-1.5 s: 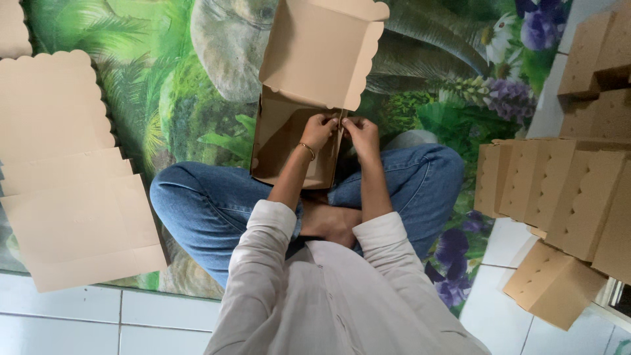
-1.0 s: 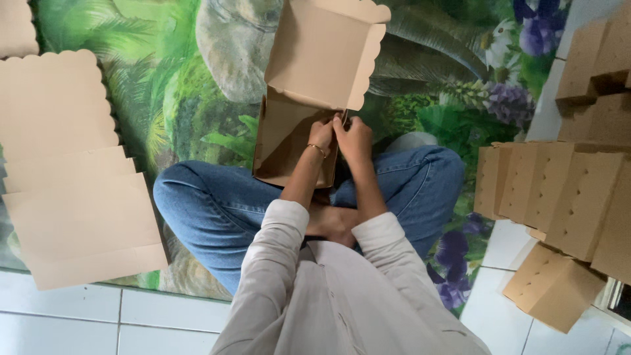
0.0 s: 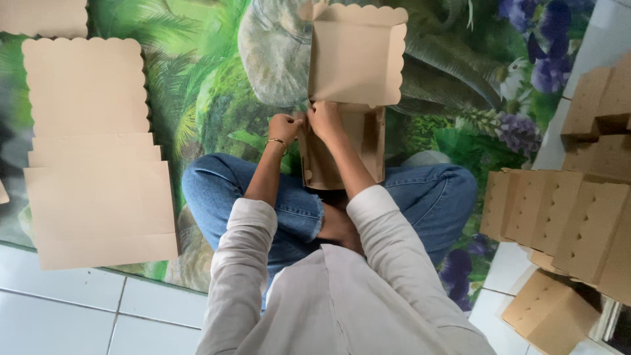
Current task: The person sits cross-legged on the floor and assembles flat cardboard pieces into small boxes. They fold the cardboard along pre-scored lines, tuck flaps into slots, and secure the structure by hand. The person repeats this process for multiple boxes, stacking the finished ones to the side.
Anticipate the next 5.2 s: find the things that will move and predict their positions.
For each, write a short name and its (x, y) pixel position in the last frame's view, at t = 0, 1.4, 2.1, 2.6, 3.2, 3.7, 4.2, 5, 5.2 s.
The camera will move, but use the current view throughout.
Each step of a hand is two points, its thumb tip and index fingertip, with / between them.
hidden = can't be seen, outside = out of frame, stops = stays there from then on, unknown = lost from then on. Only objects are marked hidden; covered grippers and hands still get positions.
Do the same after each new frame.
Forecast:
left hand: (302, 124)/(297, 129) (307, 122)/(303, 125) (304, 114)/(303, 116) (302, 115)/(300, 114) (303, 129)/(292, 108) (304, 130)/(302, 137) (308, 127)/(305, 131) stops
right hand: (308, 109)/(313, 115) (309, 121)/(308, 124) (309, 146)/(308, 143) (313, 151)/(312, 146) (308, 116)/(313, 115) (314, 127)/(312, 122) (312, 128)/(312, 123) stops

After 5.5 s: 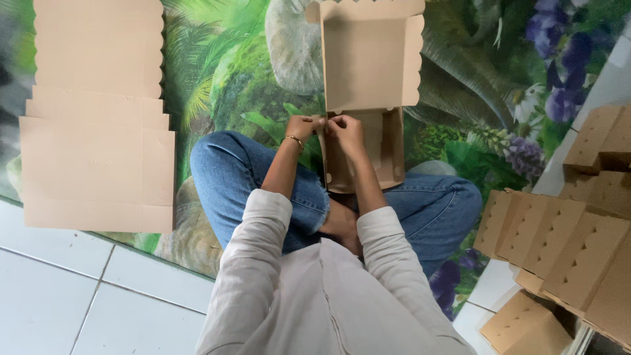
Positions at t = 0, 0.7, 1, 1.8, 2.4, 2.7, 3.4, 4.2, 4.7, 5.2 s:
brown cardboard box with scalloped lid: (368, 104) (365, 102) (364, 98) (368, 103) (363, 101) (370, 98) (406, 115) (348, 212) (354, 219) (355, 231)
left hand: (323, 124)/(314, 121) (319, 106)/(320, 98) (323, 106)/(322, 94) (323, 110)/(323, 94) (322, 122)/(320, 89) (321, 65)/(332, 68) (360, 48)/(372, 23) (455, 183)/(461, 187) (453, 195)/(436, 191) (429, 199)/(435, 204)
right hand: (327, 122)/(328, 120) (319, 113)/(319, 114) (319, 111)/(318, 109) (325, 116)/(327, 116) (434, 88)/(438, 87) (421, 87)/(407, 89) (494, 80)/(483, 70) (435, 188)/(425, 177) (442, 190)/(446, 185) (443, 197)/(440, 196)

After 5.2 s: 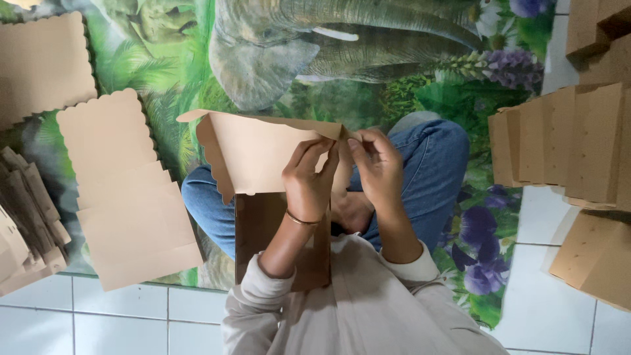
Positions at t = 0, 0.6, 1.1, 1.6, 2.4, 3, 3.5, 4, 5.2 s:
left hand: (332, 144)/(332, 146) (342, 147)/(336, 147) (343, 149)/(341, 146) (336, 149)/(336, 147) (340, 149)/(336, 148) (342, 147)/(339, 145) (343, 146)/(340, 149) (352, 146)/(351, 149) (348, 142)/(345, 140)
right hand: (353, 138)/(352, 138) (348, 141)/(348, 141) (349, 144)/(350, 144) (344, 151)/(353, 147) (354, 150)/(358, 146) (353, 149)/(355, 148) (353, 147)/(354, 147) (363, 143)/(365, 152) (359, 143)/(362, 141)

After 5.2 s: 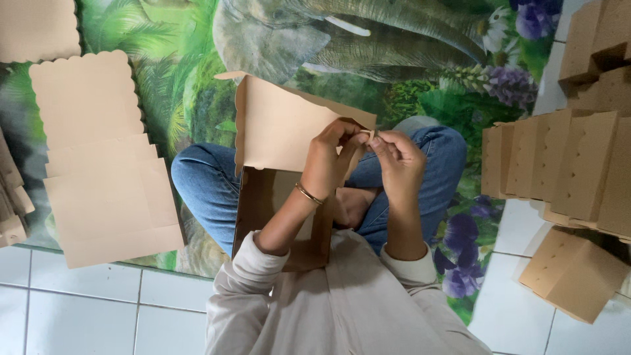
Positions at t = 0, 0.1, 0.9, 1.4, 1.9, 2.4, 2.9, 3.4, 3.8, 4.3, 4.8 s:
brown cardboard box with scalloped lid: (291, 173) (291, 173) (295, 173) (327, 158) (325, 166) (317, 177) (310, 177) (303, 179) stops
left hand: (365, 136)/(361, 133) (367, 136)/(365, 135) (359, 133)/(358, 129) (283, 83)/(277, 53) (271, 106)/(290, 85) (270, 104)/(274, 89) (270, 115)/(268, 116) (270, 115)/(269, 118) (268, 115)/(269, 121) (273, 117)/(271, 120) (274, 114)/(273, 117)
right hand: (374, 138)/(376, 137) (372, 138)/(374, 136) (382, 122)/(382, 129) (412, 71)/(416, 79) (281, 73)/(270, 79) (280, 126)/(273, 113) (284, 115)/(298, 121) (291, 123)/(300, 128) (284, 122)/(289, 126) (289, 121)/(296, 124) (282, 123)/(287, 128)

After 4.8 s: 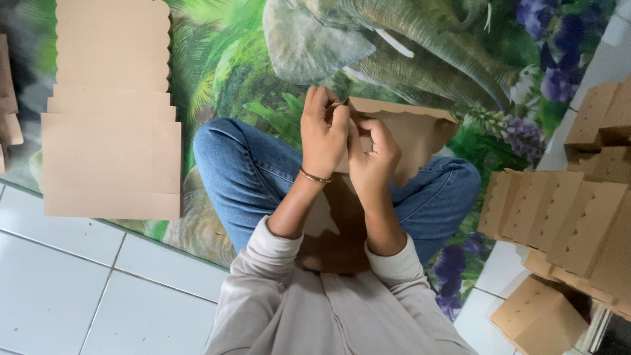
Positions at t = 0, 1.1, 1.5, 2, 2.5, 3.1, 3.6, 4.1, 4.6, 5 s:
brown cardboard box with scalloped lid: (350, 177) (350, 177) (350, 177) (347, 178) (348, 177) (348, 176) (347, 176) (350, 174) (353, 174) (364, 177)
left hand: (338, 108)/(337, 111) (342, 118)/(338, 119) (336, 117)/(335, 120) (338, 123)/(335, 124) (340, 121)/(337, 123) (339, 121)/(338, 124) (336, 124)/(342, 116) (344, 126)/(345, 123) (352, 126)/(346, 128) (346, 128)/(343, 131)
right hand: (350, 119)/(353, 125) (355, 130)/(359, 128) (353, 127)/(357, 126) (354, 131)/(354, 131) (350, 127)/(356, 127) (351, 128)/(354, 128) (353, 125)/(352, 124) (353, 130)/(357, 128) (352, 128)/(351, 131) (343, 131)/(342, 126)

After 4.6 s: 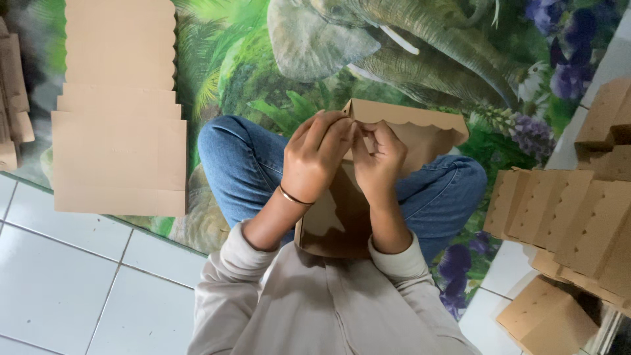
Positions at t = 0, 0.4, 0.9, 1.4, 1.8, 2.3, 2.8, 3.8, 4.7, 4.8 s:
brown cardboard box with scalloped lid: (355, 171) (366, 173) (379, 158) (374, 125) (373, 96) (361, 114) (362, 96) stops
left hand: (354, 122)/(348, 124) (347, 124)/(344, 126) (338, 121)/(340, 86) (329, 63)/(339, 37) (337, 48)/(347, 38) (334, 128)/(319, 114) (330, 101)/(316, 107) (328, 105)/(310, 117) (331, 87)/(333, 94) (330, 88)/(331, 97)
right hand: (354, 124)/(353, 128) (346, 127)/(345, 122) (339, 121)/(336, 104) (436, 100)/(488, 60) (440, 72)/(436, 50) (383, 147)/(398, 131) (383, 125)/(400, 123) (393, 121)/(398, 125) (392, 116)/(391, 118) (396, 116)/(386, 120)

